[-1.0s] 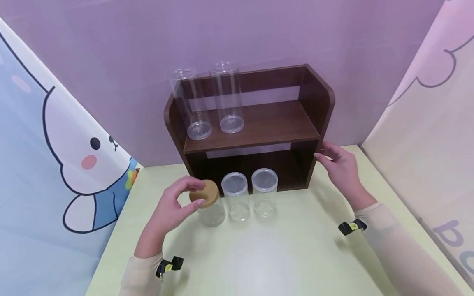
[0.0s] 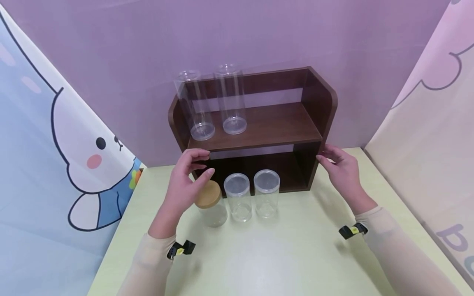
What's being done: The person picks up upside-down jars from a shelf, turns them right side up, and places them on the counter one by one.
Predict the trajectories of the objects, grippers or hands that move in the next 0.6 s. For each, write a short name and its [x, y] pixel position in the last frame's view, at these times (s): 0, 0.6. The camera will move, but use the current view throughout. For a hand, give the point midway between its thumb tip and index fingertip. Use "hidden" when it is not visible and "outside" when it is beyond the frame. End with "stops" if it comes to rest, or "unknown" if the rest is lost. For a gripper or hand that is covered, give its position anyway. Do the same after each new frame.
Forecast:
left hand: [209, 162] [199, 115]

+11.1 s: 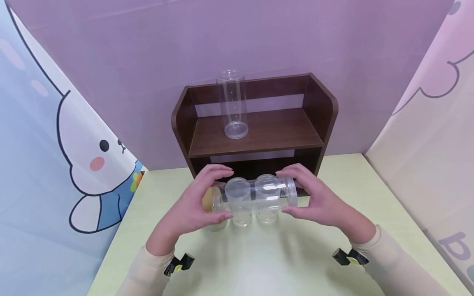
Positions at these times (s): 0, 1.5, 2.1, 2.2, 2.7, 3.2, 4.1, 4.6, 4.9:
tall clear plastic jar: [254, 196] [254, 195] [258, 198] [259, 199] [261, 202] [265, 205] [293, 210] [297, 200] [297, 195]
left hand: [231, 195] [238, 202] [245, 209] [246, 210] [250, 213] [252, 216] [221, 201] [207, 197] [205, 197]
right hand: [279, 193] [277, 185] [274, 182] [274, 182] [271, 184] [271, 187] [288, 194] [292, 184] [292, 179]

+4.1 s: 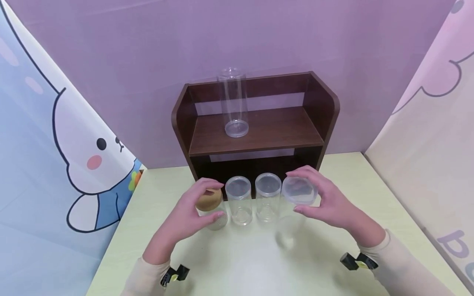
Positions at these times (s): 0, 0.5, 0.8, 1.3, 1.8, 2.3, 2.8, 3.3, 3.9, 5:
tall clear plastic jar: [294, 209] [298, 200] [298, 194] [297, 190] [295, 193] [294, 195] stops
left hand: [221, 200] [208, 196] stops
right hand: [290, 193] [293, 183] [293, 178] [292, 175] [290, 178] [289, 182] [288, 184] [288, 185] [288, 186] [319, 165]

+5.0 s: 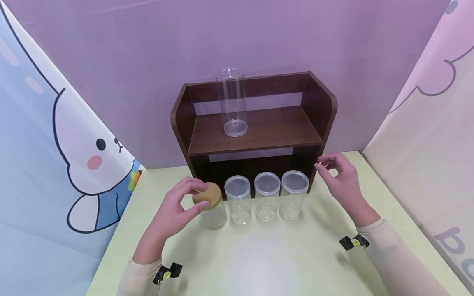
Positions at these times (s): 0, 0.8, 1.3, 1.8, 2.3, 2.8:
left hand: [206, 197] [205, 198] [204, 197] [207, 191] [216, 149] [221, 117]
right hand: [317, 164] [319, 152] stops

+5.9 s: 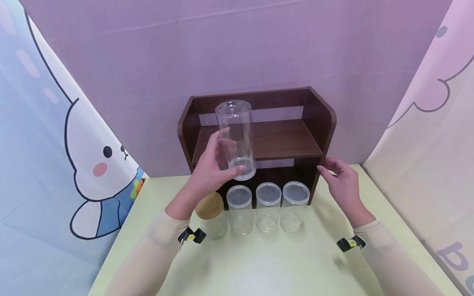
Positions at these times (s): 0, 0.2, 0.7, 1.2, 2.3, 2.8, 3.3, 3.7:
tall clear plastic jar: [238, 141] [238, 151] [245, 175] [249, 189] [260, 207] [261, 208] [264, 215] [267, 220]
left hand: [236, 148] [237, 158] [242, 181] [246, 198] [255, 218] [256, 221] [258, 225] [260, 227]
right hand: [319, 165] [320, 165] [320, 165] [320, 166] [326, 163] [306, 174] [281, 194] [273, 202]

